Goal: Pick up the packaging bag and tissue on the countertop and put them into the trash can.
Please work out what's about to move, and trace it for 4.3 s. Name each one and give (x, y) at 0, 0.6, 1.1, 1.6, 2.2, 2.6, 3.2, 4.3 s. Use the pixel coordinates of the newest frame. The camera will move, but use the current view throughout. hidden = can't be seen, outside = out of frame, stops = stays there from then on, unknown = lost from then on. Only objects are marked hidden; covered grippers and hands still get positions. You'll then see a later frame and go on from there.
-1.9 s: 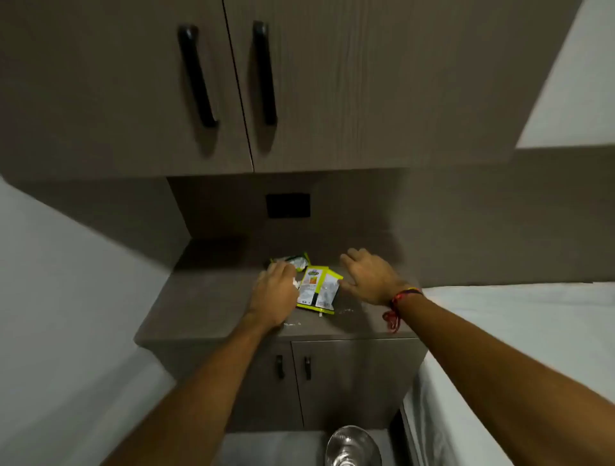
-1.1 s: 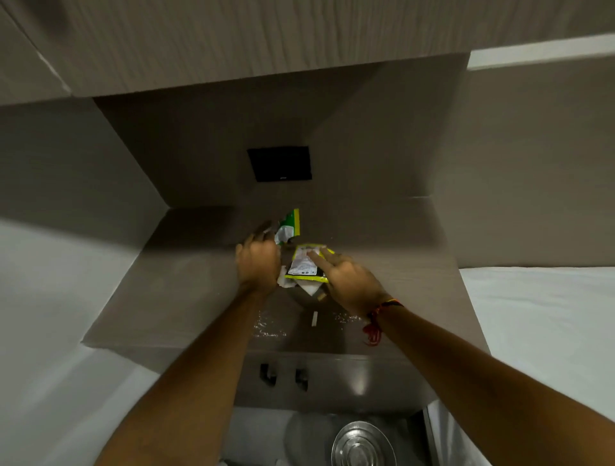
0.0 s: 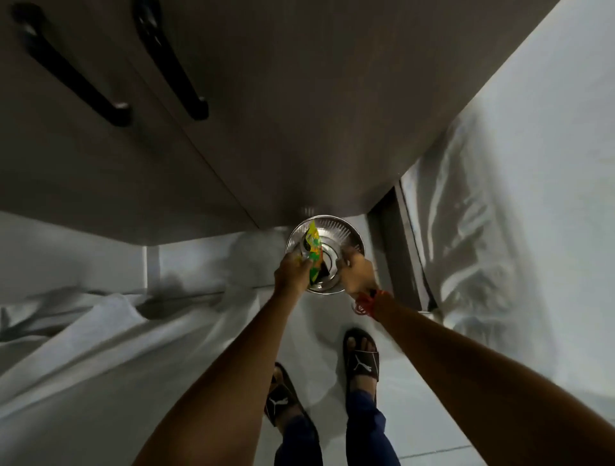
green snack packet: (312, 250) (325, 234) (325, 234) (325, 234) (325, 234) (325, 234) (325, 234) hidden
yellow snack packet: (317, 216) (307, 263) stops
larger white tissue: hidden hidden outside outside (333, 246) (333, 246) (333, 246) hidden

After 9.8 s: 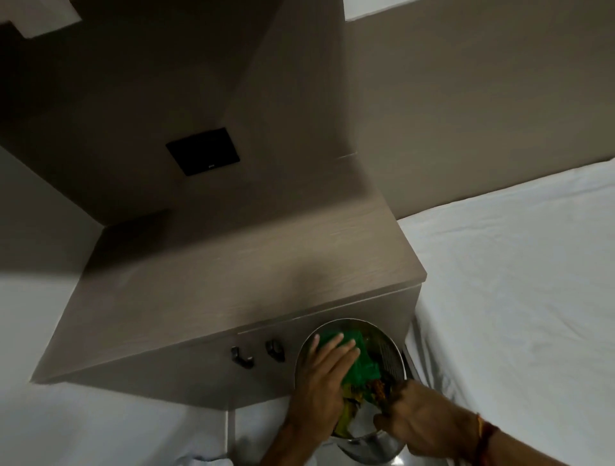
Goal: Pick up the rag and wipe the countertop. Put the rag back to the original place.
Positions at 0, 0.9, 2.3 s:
yellow snack packet: hidden (355, 422) outside
green rag: hidden (298, 436) outside
steel trash can: hidden (353, 414) outside

